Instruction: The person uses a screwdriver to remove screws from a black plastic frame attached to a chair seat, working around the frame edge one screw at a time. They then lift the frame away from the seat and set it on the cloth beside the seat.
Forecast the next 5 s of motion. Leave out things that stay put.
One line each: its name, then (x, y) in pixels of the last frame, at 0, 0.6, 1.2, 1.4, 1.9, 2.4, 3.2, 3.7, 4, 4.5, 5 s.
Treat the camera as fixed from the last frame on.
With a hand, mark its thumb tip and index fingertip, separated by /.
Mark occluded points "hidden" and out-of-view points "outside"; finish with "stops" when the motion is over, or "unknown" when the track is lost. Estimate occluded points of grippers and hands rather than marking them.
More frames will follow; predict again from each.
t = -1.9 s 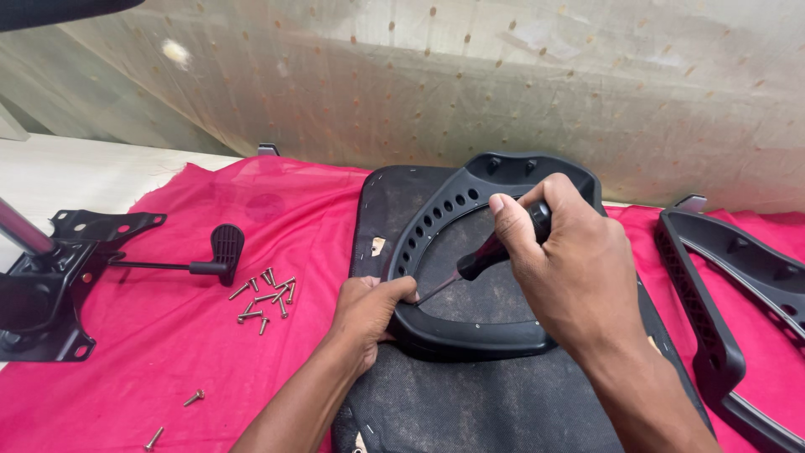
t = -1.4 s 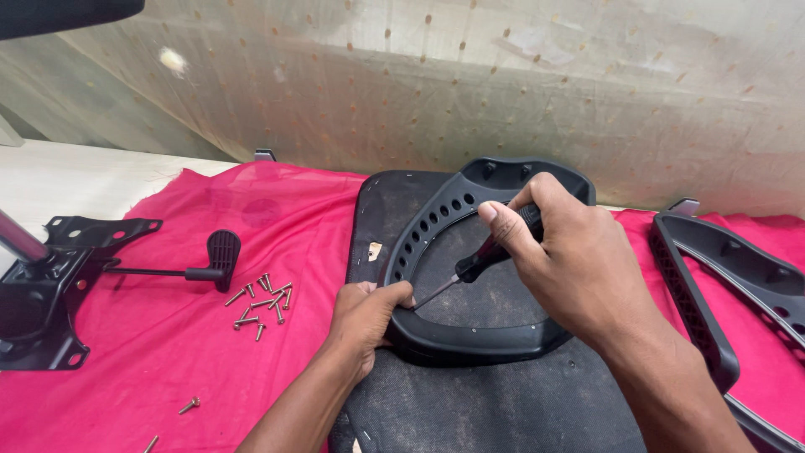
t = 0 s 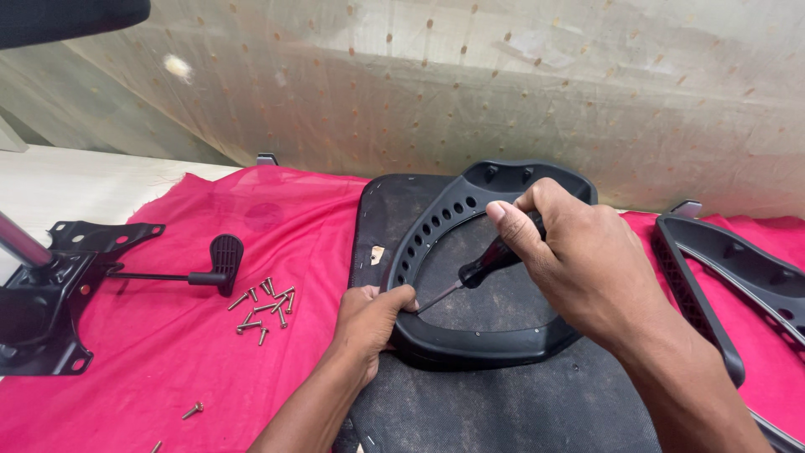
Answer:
black-handled screwdriver: (484, 264) (481, 257) (484, 264) (484, 258) (483, 258) (489, 261) (579, 308) (589, 376) (583, 389) (444, 349) (565, 377)
black plastic armrest frame: (439, 220) (440, 220) (442, 223) (441, 222) (440, 220) (440, 219) (440, 218) (447, 219) (461, 235) (445, 243) (413, 277)
left hand: (413, 301)/(404, 306) (414, 301)/(405, 306) (415, 301)/(406, 305) (415, 300)/(407, 305) (414, 300)/(407, 303) (412, 300)/(404, 301) (412, 296)/(406, 299) (421, 259)/(396, 287) (443, 262)/(396, 317) (455, 259)/(421, 213) (427, 290)/(369, 245)
right hand: (492, 215)/(526, 225) (491, 219)/(514, 199) (507, 226)/(523, 218) (501, 246)/(513, 209) (490, 251)/(503, 202) (491, 244)/(519, 208) (606, 208)/(606, 210) (522, 297)/(541, 301) (495, 338)/(518, 347) (407, 382)/(447, 355) (513, 431)/(502, 364)

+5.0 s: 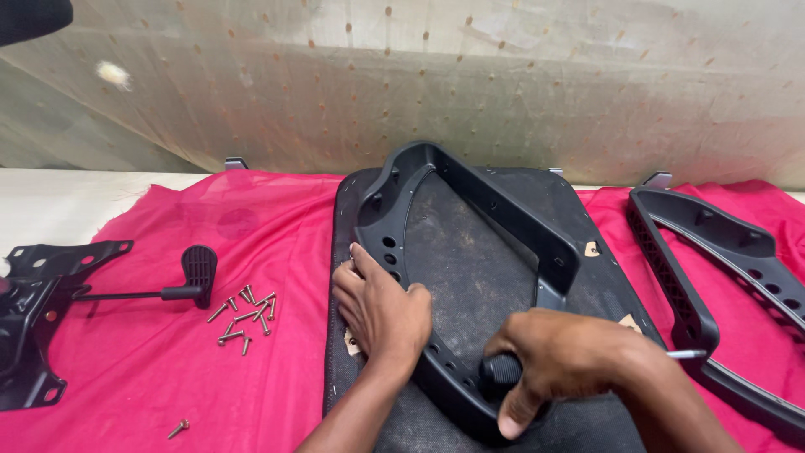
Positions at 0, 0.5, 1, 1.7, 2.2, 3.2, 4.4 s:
black-handled screwdriver: (553, 365) (477, 242) (483, 254) (472, 253) (461, 246) (307, 256) (267, 219)
left hand: (411, 288)/(348, 248) (406, 304)/(351, 260) (420, 327)/(350, 266) (416, 317)/(352, 266) (421, 313)/(353, 264) (399, 303)/(348, 264) (281, 232)/(262, 219)
right hand: (506, 424)/(492, 356) (480, 246)/(494, 207) (482, 226)/(517, 175) (477, 231)/(490, 165) (455, 214)/(469, 157) (407, 284)/(416, 269) (416, 280)/(414, 276)

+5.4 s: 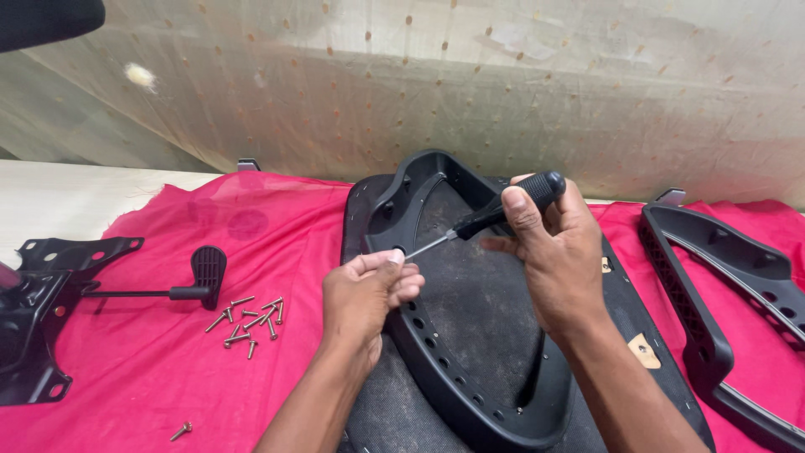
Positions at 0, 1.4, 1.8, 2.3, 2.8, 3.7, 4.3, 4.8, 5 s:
black-handled screwdriver: (481, 220) (489, 229) (491, 243) (490, 249) (478, 249) (469, 247) stops
black plastic armrest frame: (405, 296) (404, 280) stops
left hand: (396, 259)/(399, 258) (426, 286)/(425, 290) (437, 300)/(445, 299) (446, 311)/(450, 321) (446, 318)/(458, 307) (454, 330)/(450, 321) (467, 314)/(446, 321) stops
right hand: (511, 193)/(510, 186) (501, 200)/(518, 166) (500, 207)/(514, 177) (493, 211)/(508, 171) (494, 202)/(491, 165) (464, 197)/(481, 161) (475, 202)/(478, 168) (467, 202)/(480, 166) (469, 201)/(484, 164)

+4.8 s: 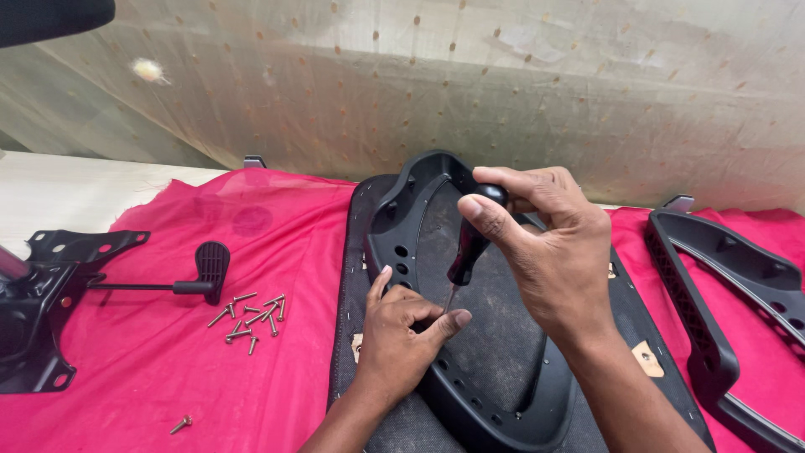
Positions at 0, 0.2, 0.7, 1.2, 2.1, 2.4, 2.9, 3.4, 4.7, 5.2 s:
black-handled screwdriver: (467, 255) (468, 255) (466, 258) (478, 259) (482, 255) (482, 257) (483, 258) (490, 260) stops
black plastic armrest frame: (404, 282) (405, 282) (402, 282) (409, 273) (402, 314) (407, 317) stops
left hand: (468, 319)/(443, 331) (469, 320)/(445, 332) (462, 332)/(446, 333) (468, 346)/(426, 329) (506, 318)/(455, 334) (504, 354)/(447, 348) (487, 395)/(447, 346) (484, 394)/(450, 332) stops
right hand: (470, 209)/(483, 173) (472, 208)/(488, 171) (464, 209)/(482, 171) (479, 210)/(495, 170) (469, 217)/(486, 166) (470, 215)/(481, 168) (473, 214)/(479, 172) (483, 206)/(489, 169) (479, 217)/(499, 168) (483, 213)/(503, 168)

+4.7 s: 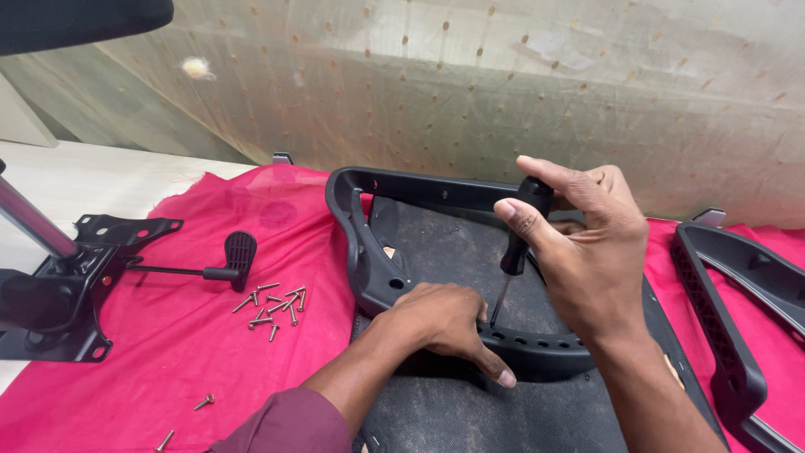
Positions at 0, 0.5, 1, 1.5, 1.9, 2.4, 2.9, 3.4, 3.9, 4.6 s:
black-handled screwdriver: (516, 252) (515, 253) (518, 253) (517, 253) (520, 255) (519, 254) (521, 257) (530, 262) stops
black plastic armrest frame: (425, 312) (424, 313) (423, 313) (424, 313) (422, 313) (423, 314) (427, 317) (424, 331) (431, 329) (434, 331)
left hand: (500, 391)/(470, 326) (499, 392)/(468, 329) (499, 392)/(467, 321) (498, 394)/(465, 327) (497, 391)/(465, 325) (494, 393)/(463, 328) (486, 383)/(472, 333) (479, 324)/(486, 334) (482, 329)/(480, 336) (484, 334)/(485, 338)
right hand: (503, 209)/(525, 162) (507, 205)/(529, 162) (521, 202)/(538, 162) (520, 201)/(535, 159) (527, 202)/(546, 164) (523, 208)/(541, 165) (533, 211)/(544, 168) (547, 211)/(550, 174) (549, 222)/(555, 175) (522, 244)/(544, 179)

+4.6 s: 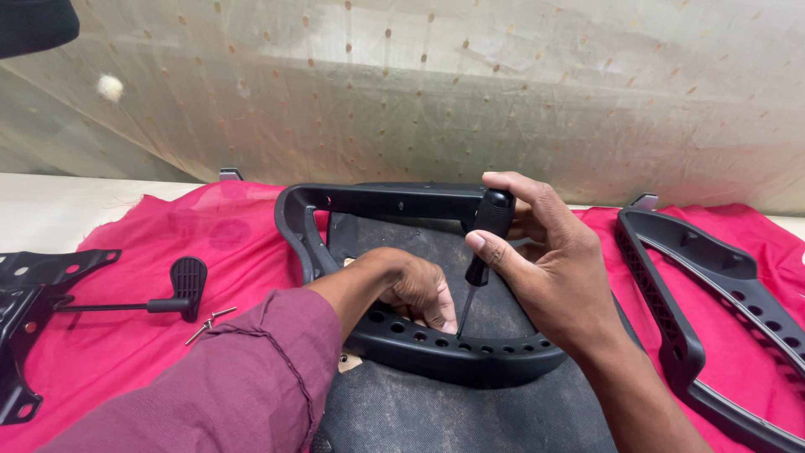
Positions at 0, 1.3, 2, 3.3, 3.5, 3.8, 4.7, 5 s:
black-handled screwdriver: (481, 262) (476, 267) (472, 257) (479, 257) (481, 256) (487, 257) (486, 257) (501, 247)
right hand: (473, 243)/(488, 178) (481, 217)/(482, 182) (475, 209)/(477, 168) (474, 221)/(493, 168) (491, 215)/(499, 162) (485, 213)/(506, 169) (486, 226)/(505, 168) (504, 208)/(529, 151)

